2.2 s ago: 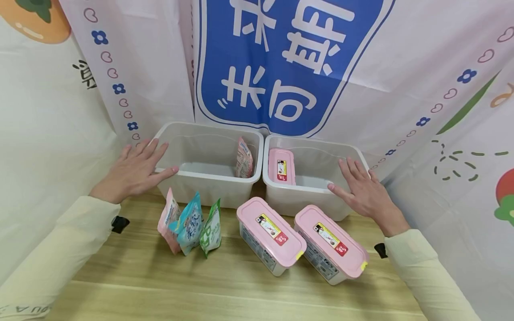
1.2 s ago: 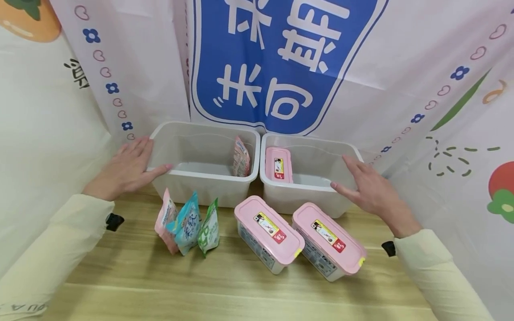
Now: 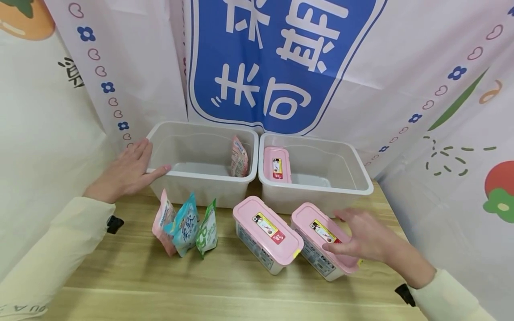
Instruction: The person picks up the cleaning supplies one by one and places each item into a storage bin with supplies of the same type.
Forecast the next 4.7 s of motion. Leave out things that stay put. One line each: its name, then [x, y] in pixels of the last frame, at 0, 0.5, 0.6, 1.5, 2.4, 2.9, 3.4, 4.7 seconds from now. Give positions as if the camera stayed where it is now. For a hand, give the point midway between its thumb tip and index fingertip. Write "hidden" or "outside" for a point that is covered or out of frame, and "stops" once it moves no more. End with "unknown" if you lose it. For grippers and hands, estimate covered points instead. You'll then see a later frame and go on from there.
white tub with pink lid: [324, 241] [324, 241] [324, 241] [326, 238] [334, 236] [338, 228] [342, 213] [332, 168]
right hand: [321, 233] [315, 242] [315, 241] [318, 231] [325, 229] [328, 222] [331, 202] [323, 158]

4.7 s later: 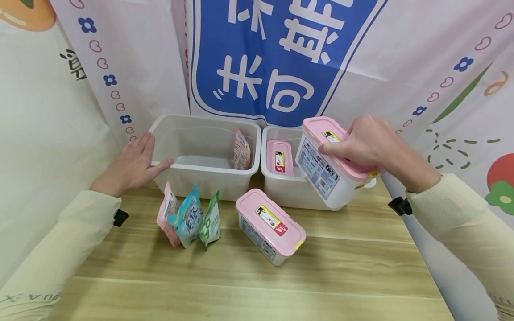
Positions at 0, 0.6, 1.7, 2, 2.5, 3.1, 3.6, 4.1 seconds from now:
white tub with pink lid: [335, 161] [334, 139] [322, 146] [319, 150] [315, 154] [308, 157] stops
right hand: [326, 151] [322, 124] [311, 133] [309, 140] [304, 151] [298, 157] stops

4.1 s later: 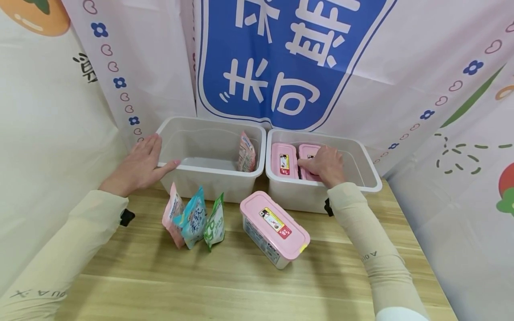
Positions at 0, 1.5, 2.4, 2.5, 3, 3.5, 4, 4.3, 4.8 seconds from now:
right hand: [301, 162] [300, 165] [304, 164] [303, 163] [299, 172] [290, 191] [273, 207] [270, 227] [266, 231]

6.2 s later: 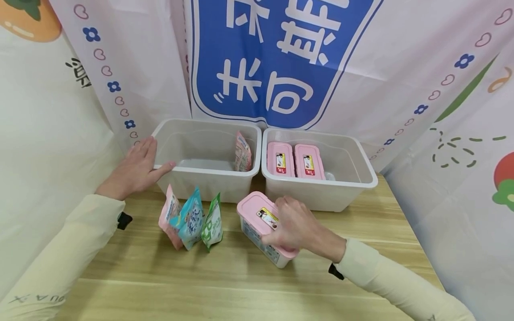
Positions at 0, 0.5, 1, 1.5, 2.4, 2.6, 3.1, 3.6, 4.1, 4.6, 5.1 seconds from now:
white tub with pink lid: [271, 229] [275, 234] [283, 234] [294, 228] [306, 209] [310, 204] [321, 187] [335, 169] [346, 156] [350, 147] [352, 142]
right hand: [263, 228] [268, 226] [277, 228] [286, 222] [298, 201] [300, 194] [311, 173] [326, 153] [337, 141] [342, 134] [344, 130]

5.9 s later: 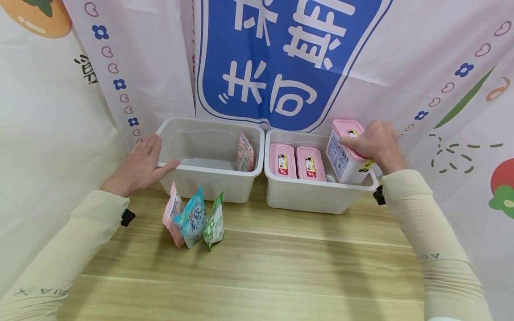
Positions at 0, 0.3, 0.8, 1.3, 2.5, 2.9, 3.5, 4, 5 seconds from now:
white tub with pink lid: [350, 152] [348, 156] [345, 160] [341, 162] [339, 167] stops
right hand: [342, 144] [340, 150] [336, 156] [332, 161] [330, 167] stops

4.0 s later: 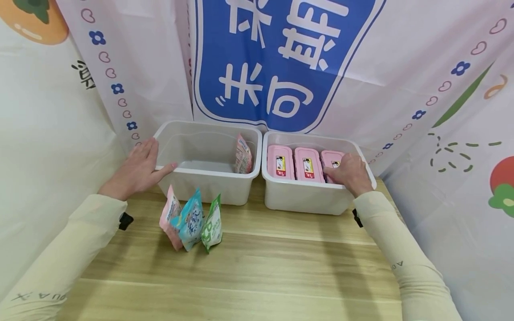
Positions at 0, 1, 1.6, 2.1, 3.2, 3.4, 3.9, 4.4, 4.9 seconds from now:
right hand: [325, 170] [326, 171] [337, 166] [341, 163] [346, 173] unknown

